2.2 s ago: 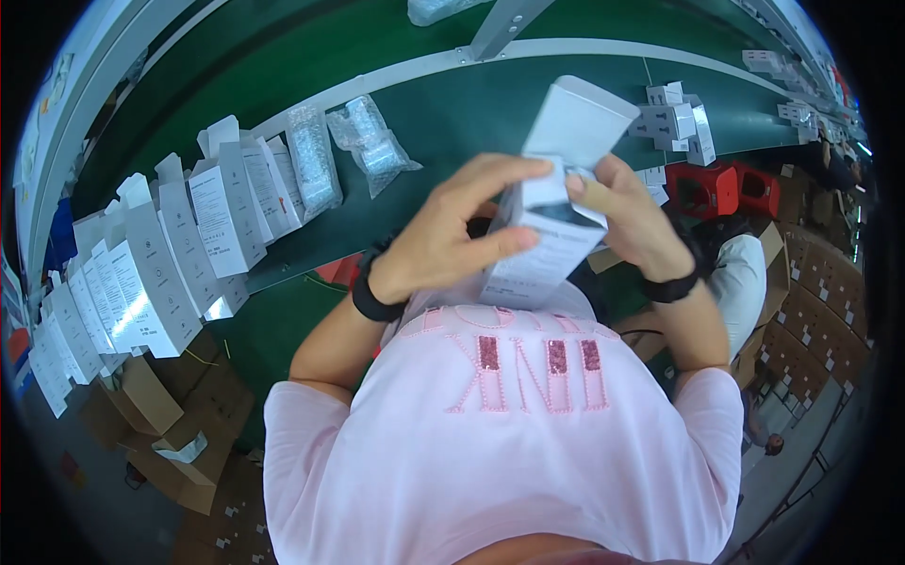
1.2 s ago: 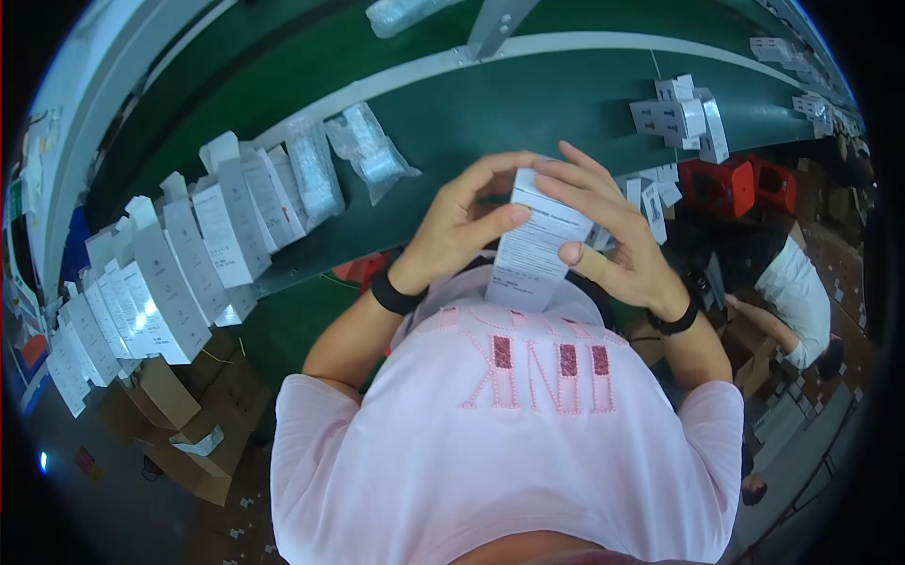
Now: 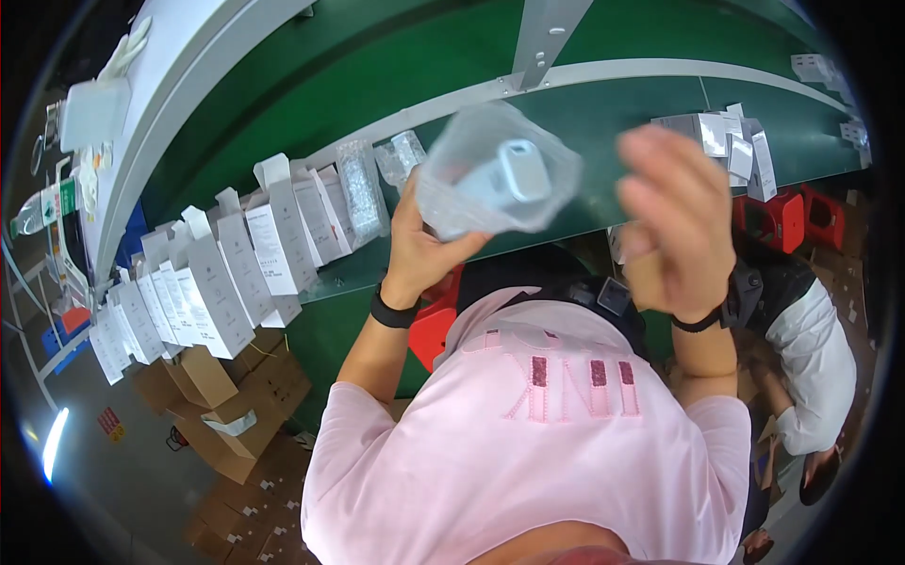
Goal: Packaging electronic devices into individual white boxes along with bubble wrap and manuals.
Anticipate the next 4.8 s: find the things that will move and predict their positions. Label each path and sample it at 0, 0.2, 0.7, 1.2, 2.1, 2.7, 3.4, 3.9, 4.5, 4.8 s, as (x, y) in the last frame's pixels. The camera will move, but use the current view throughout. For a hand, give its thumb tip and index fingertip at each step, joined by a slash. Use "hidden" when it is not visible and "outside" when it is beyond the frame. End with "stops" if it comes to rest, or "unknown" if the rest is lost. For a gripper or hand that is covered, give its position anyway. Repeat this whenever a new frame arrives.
bubble-wrapped blue handheld fan: (498, 172) (498, 208) (504, 216) (553, 244) (583, 204) (564, 238) (668, 206) (706, 144) (664, 198) (666, 253)
white product box: (215, 294) (215, 294) (215, 294) (215, 294) (215, 294) (211, 273) (457, 162) (585, 213) (620, 302) (626, 311)
bubble-wrapped blue handheld fan: hidden hidden hidden (309, 152) (472, 129) (475, 158) stops
left hand: (486, 229)/(459, 173) (495, 267)/(473, 198) (512, 300)/(503, 234) (519, 250)/(517, 215) (500, 153)/(476, 113) (235, 294)/(192, 291) (523, 168)/(517, 144) (576, 254)/(550, 192) (614, 326)/(602, 242) (641, 314)/(650, 222)
right hand: (622, 209)/(634, 159) (557, 276)/(542, 253) (549, 272)/(530, 246) (588, 193)/(532, 166) (580, 132)/(565, 126) (520, 222)/(486, 181) (694, 147)/(675, 137) (794, 127)/(778, 115) (702, 107)/(684, 118) (683, 218)/(661, 212)

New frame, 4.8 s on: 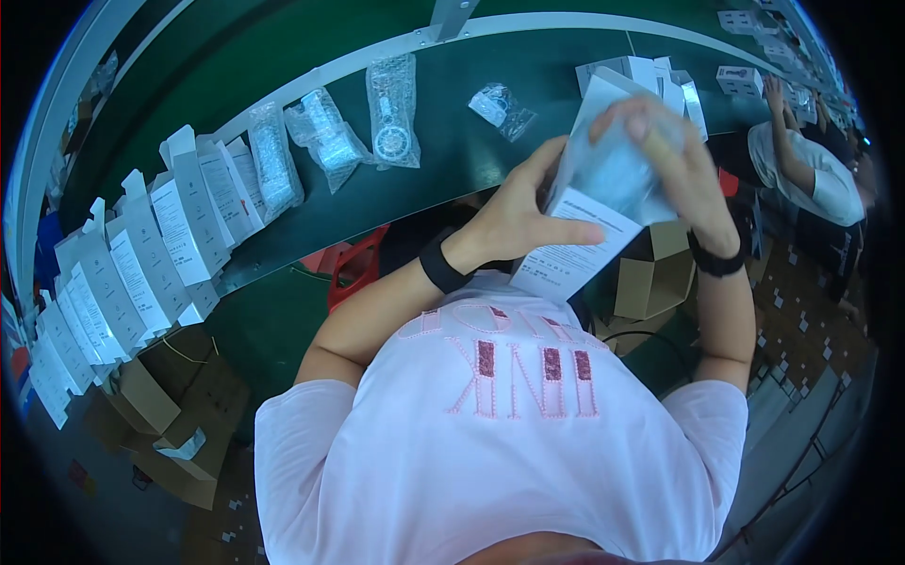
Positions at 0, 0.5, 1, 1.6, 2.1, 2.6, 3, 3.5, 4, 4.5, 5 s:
bubble-wrapped blue handheld fan: (617, 167) (406, 175) (519, 173) (561, 192) (593, 208) hidden hidden hidden hidden hidden hidden
white product box: (577, 240) (414, 219) (499, 227) (553, 261) (571, 259) (572, 256) (589, 251) (611, 241) (647, 224) (648, 219) (569, 63)
small clear bag with cable: (501, 110) (487, 103) (551, 107) hidden hidden hidden hidden hidden hidden hidden hidden
left hand: (596, 238)/(588, 150) (374, 190)/(401, 150) (470, 148)/(505, 135) (560, 206)/(569, 189) (568, 197)/(568, 157) (571, 247)/(574, 181) (591, 246)/(589, 164) (606, 239)/(616, 166) (636, 224)/(639, 150) (643, 218)/(646, 156) (561, 89)/(563, 40)
right hand: (632, 127)/(605, 128) (496, 108)/(498, 76) (594, 88)/(593, 45) (572, 294)/(567, 273) (621, 233)/(624, 168) (625, 214)/(603, 176) (629, 209)/(615, 182) (636, 231)/(633, 194) (671, 194)/(665, 168) (670, 224)/(662, 185) (637, 105)/(668, 89)

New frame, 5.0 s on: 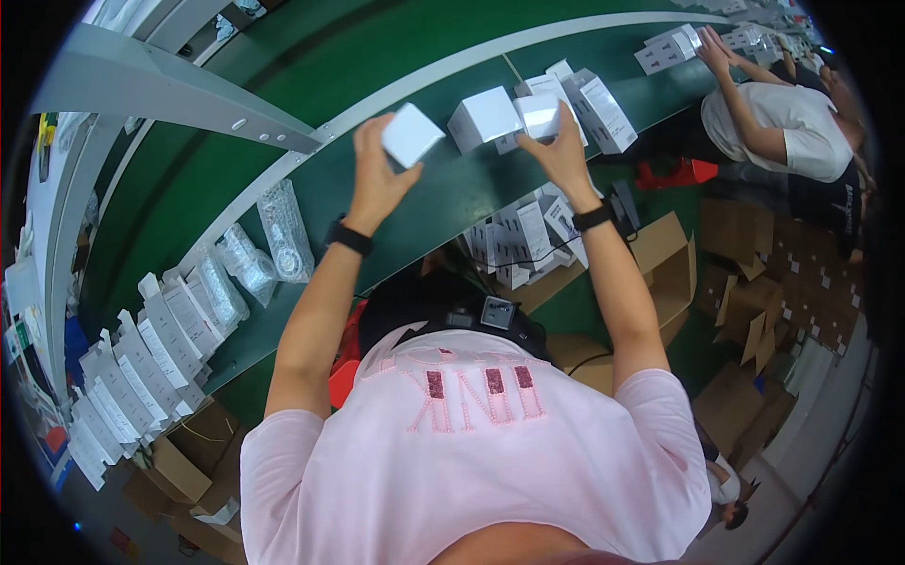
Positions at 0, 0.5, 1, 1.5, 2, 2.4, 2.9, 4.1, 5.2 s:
white product box: (410, 136) (440, 116) (435, 117) stops
bubble-wrapped blue handheld fan: (284, 232) (284, 232) (284, 232) (284, 232) (284, 232) (284, 232) (284, 232) (252, 229) (209, 305)
white product box: (537, 116) (518, 73) stops
white product box: (557, 133) (552, 124) (579, 128) (559, 75) stops
white product box: (602, 113) (602, 113) (602, 113) (602, 113) (645, 122) (506, 140) (360, 277) (304, 256) (217, 251)
small clear bag with cable: hidden hidden hidden hidden (630, 106) (483, 114) hidden hidden hidden
left hand: (416, 164)/(395, 115) (449, 142)/(415, 90) (431, 189)/(356, 141) (457, 172)/(392, 129) (555, 267)/(506, 165) (537, 230)/(469, 125) (384, 302)/(345, 218) (307, 221)/(284, 215) (259, 326)/(203, 305)
right hand: (521, 138)/(560, 101) (534, 109)/(559, 67) (563, 148)/(591, 133) (556, 117)/(589, 94) (612, 163)/(666, 144) (507, 218)/(568, 154) (386, 247)/(379, 236) (312, 217)/(293, 155) (265, 318)/(211, 308)

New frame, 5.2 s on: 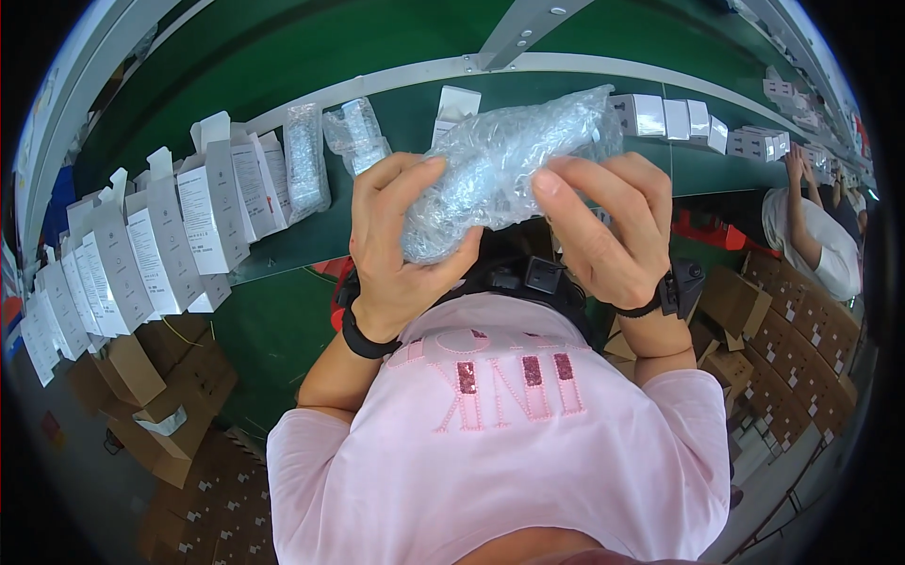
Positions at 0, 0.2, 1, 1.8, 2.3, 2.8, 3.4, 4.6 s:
bubble-wrapped blue handheld fan: (509, 169) (510, 169) (519, 182) (588, 94) (583, 172) (592, 237) (581, 157) (500, 202)
white product box: (455, 110) (455, 110) (455, 110) (500, 168) (513, 262) (439, 231) (508, 256) (485, 281)
left hand: (467, 224)/(442, 163) (473, 224)/(446, 163) (483, 250)/(457, 182) (481, 129)/(480, 129) (496, 222)/(518, 202) (507, 239)/(504, 166) (474, 181)/(500, 162) (492, 268)/(476, 177)
right hand: (555, 220)/(539, 177) (551, 202)/(537, 178) (564, 205)/(668, 79) (671, 58)/(655, 54) (747, 125)/(715, 138) (693, 198)/(677, 208) (770, 122)/(732, 69) (534, 217)/(522, 173)

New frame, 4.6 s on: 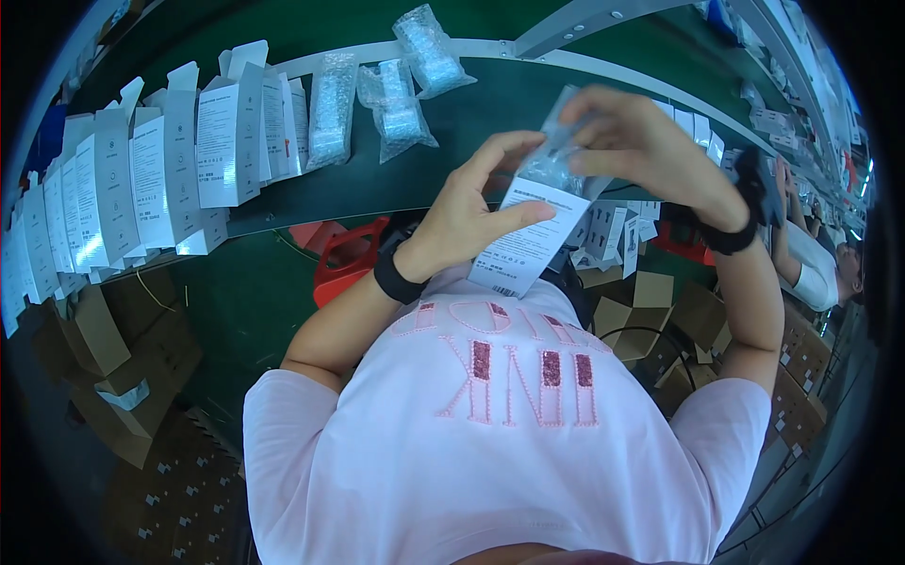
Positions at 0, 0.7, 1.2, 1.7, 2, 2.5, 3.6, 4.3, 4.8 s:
bubble-wrapped blue handheld fan: (557, 158) (560, 169) (563, 178) (585, 200) (570, 161) (558, 132) (630, 151) (419, 155) hidden
white product box: (530, 233) (535, 232) (544, 228) (559, 222) (516, 233) (511, 177) (542, 216) (423, 195) (509, 224)
small clear bag with cable: hidden hidden hidden hidden hidden hidden (532, 85) (495, 90) (508, 127)
left hand: (546, 216)/(535, 133) (555, 196)/(552, 160) (553, 216)/(555, 159) (574, 247)/(547, 145) (570, 225)/(552, 147) (570, 138)/(537, 150) (552, 141)/(541, 121) (371, 150)/(385, 127) (477, 113)/(513, 113)
right hand: (587, 174)/(576, 137) (576, 175)/(558, 138) (607, 153)/(612, 116) (602, 212)/(592, 166) (567, 218)/(554, 183) (581, 129)/(559, 113) (670, 103)/(662, 103) (504, 108)/(498, 88) (537, 113)/(531, 99)

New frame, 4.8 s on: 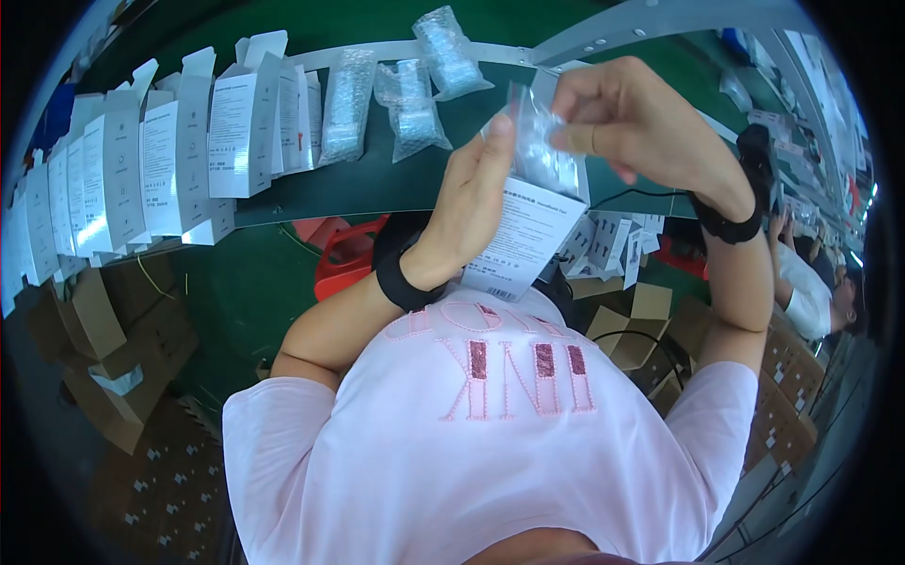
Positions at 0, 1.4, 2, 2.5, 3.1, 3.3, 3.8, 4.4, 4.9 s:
bubble-wrapped blue handheld fan: hidden hidden (607, 192) (591, 212) hidden hidden hidden hidden hidden
white product box: (526, 233) (614, 265) (613, 241) (617, 248) (622, 256) (634, 257) (669, 258) (724, 234) (708, 197)
left hand: (507, 121)/(538, 123) (546, 222)/(579, 192) (586, 225)/(607, 173) (603, 257)/(612, 136) (594, 249)/(591, 167) (608, 249)/(611, 182) (633, 249)/(648, 204) (691, 253)/(714, 220) (558, 171)/(543, 133)
right hand: (566, 127)/(561, 113) (633, 203)/(630, 157) (646, 188)/(620, 158) (626, 194)/(598, 162) (633, 230)/(620, 201) (646, 231)/(632, 206) (665, 252)/(658, 223) (694, 255)/(708, 203) (703, 218)/(727, 195)

